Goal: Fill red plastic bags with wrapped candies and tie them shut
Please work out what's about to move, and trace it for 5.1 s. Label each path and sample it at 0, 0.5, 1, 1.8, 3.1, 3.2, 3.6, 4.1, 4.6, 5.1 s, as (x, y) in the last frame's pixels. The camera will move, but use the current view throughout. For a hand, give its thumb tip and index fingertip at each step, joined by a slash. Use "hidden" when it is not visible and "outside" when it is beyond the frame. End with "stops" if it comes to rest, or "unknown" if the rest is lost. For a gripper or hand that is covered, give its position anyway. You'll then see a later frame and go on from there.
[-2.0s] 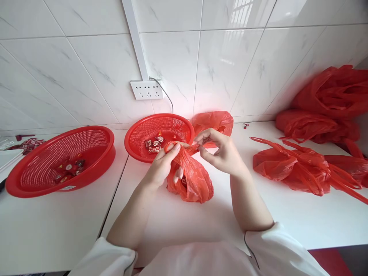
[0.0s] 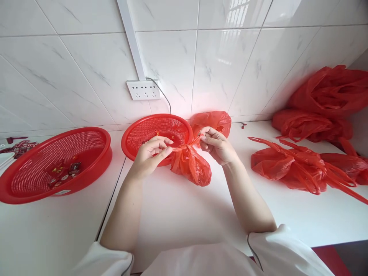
red plastic bag: (193, 164) (193, 168) (200, 176) (322, 139) (302, 143) stops
red plastic bag: hidden hidden hidden hidden hidden hidden (197, 141) (202, 126) (177, 146) (178, 141)
bundle of red plastic bags: (210, 126) (210, 126) (210, 126) (210, 126) hidden hidden (220, 155) (218, 166) (217, 166) (212, 131)
left hand: (172, 149)/(167, 156) (142, 138)/(147, 158) (171, 158)/(173, 160) (168, 155)/(168, 155) (189, 167)/(196, 161) (196, 171)/(206, 164) (193, 159)/(190, 141) (189, 153)/(182, 133) (170, 138)/(172, 133) (174, 138)/(185, 132)
right hand: (202, 137)/(202, 134) (246, 116)/(229, 128) (219, 136)/(221, 139) (336, 136)/(340, 130) unknown

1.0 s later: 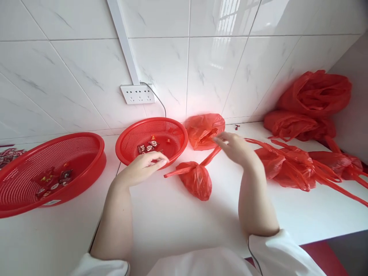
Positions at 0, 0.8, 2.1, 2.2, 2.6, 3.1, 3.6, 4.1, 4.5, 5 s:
red plastic bag: (195, 179) (308, 139) (291, 144) stops
red plastic bag: hidden hidden hidden hidden (192, 144) (196, 130) (172, 150) (172, 145) (168, 142) (190, 167)
bundle of red plastic bags: (205, 131) (205, 131) hidden hidden (214, 158) (212, 170) (212, 168) (206, 135) (199, 133) (197, 139)
left hand: (166, 162)/(169, 164) (163, 159)/(163, 159) (185, 171)/(192, 165) (192, 175)/(201, 167) (189, 163)/(185, 144) (184, 157)/(177, 137) (165, 143)/(167, 138) (169, 142)/(180, 136) (168, 147)/(168, 138) (187, 160)/(189, 160)
right hand: (213, 139)/(215, 142) (321, 136)/(324, 130) unknown

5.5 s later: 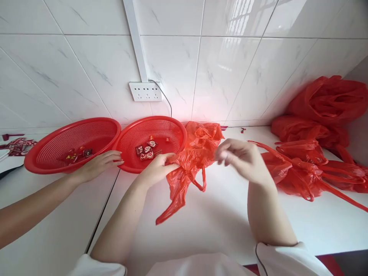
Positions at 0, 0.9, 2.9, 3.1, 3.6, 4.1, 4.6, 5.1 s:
red plastic colander basket: (151, 144) (151, 144) (126, 168) (145, 154) (147, 149) (147, 149) (158, 138) (152, 130)
red plastic bag: (202, 177) (211, 201) (179, 205) (179, 197) (180, 191) (161, 189) stops
handful of wrapped candies: (147, 150) (147, 150) (128, 176) (142, 163) (144, 158) (144, 158) (155, 144) (148, 148)
right hand: (216, 156)/(214, 155) (241, 147)/(236, 142) (168, 170)/(166, 171) (180, 158)/(175, 156) unknown

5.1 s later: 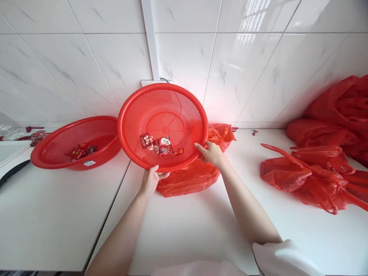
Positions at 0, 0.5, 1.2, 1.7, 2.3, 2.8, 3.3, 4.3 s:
red plastic colander basket: (163, 127) (181, 120) (167, 117) (171, 117) (154, 121) (166, 123) (152, 121) (182, 125)
handful of wrapped candies: (159, 145) (175, 144) (167, 146) (169, 149) (161, 149) (167, 152) (161, 150) (174, 157)
left hand: (161, 165)/(162, 161) (177, 173)/(172, 179) (157, 154)/(162, 152) (163, 164)/(162, 155) (156, 160)/(156, 152) (163, 164)/(159, 155) (159, 162)/(154, 153) (168, 170)/(168, 164)
right hand: (194, 148)/(199, 155) (212, 138)/(210, 141) (209, 136)/(206, 135) (167, 177)/(161, 157) (187, 157)/(188, 161) (189, 156)/(184, 152) (188, 155)/(186, 160) (173, 178)/(163, 164)

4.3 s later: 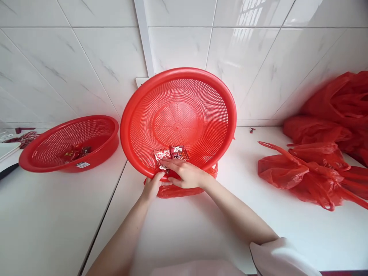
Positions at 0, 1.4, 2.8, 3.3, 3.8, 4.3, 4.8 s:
red plastic colander basket: (71, 144) (71, 144) hidden (68, 149) (107, 151) (148, 144) (151, 139)
red plastic colander basket: (178, 124) (176, 123) (42, 102) outside outside (12, 193) (35, 177)
handful of wrapped candies: (170, 157) (176, 160) (180, 184) stops
left hand: (165, 171)/(165, 164) (164, 167)/(165, 160) (80, 181)/(78, 167) unknown
right hand: (170, 179)/(159, 165) (177, 171)/(166, 168) (174, 167)/(171, 167) (108, 166)/(93, 154) (136, 164)/(138, 160) (176, 160)/(171, 153) (209, 161)/(210, 155)

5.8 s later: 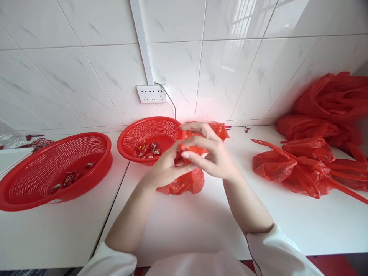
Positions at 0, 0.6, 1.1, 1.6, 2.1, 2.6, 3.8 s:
red plastic bag: (183, 176) (180, 170) (187, 167) (187, 172) (188, 164) (201, 167) (311, 153)
left hand: (194, 160)/(192, 150) (176, 139)/(185, 141) (175, 156)/(182, 161) (177, 151)/(179, 149) (161, 148)/(163, 145) (165, 159)/(167, 150) (168, 153)/(169, 150)
right hand: (188, 150)/(185, 149) (203, 151)/(199, 152) (192, 139)/(182, 129) (195, 139)/(192, 138) (208, 137)/(201, 135) (234, 142)/(228, 143) (286, 134)/(289, 134)

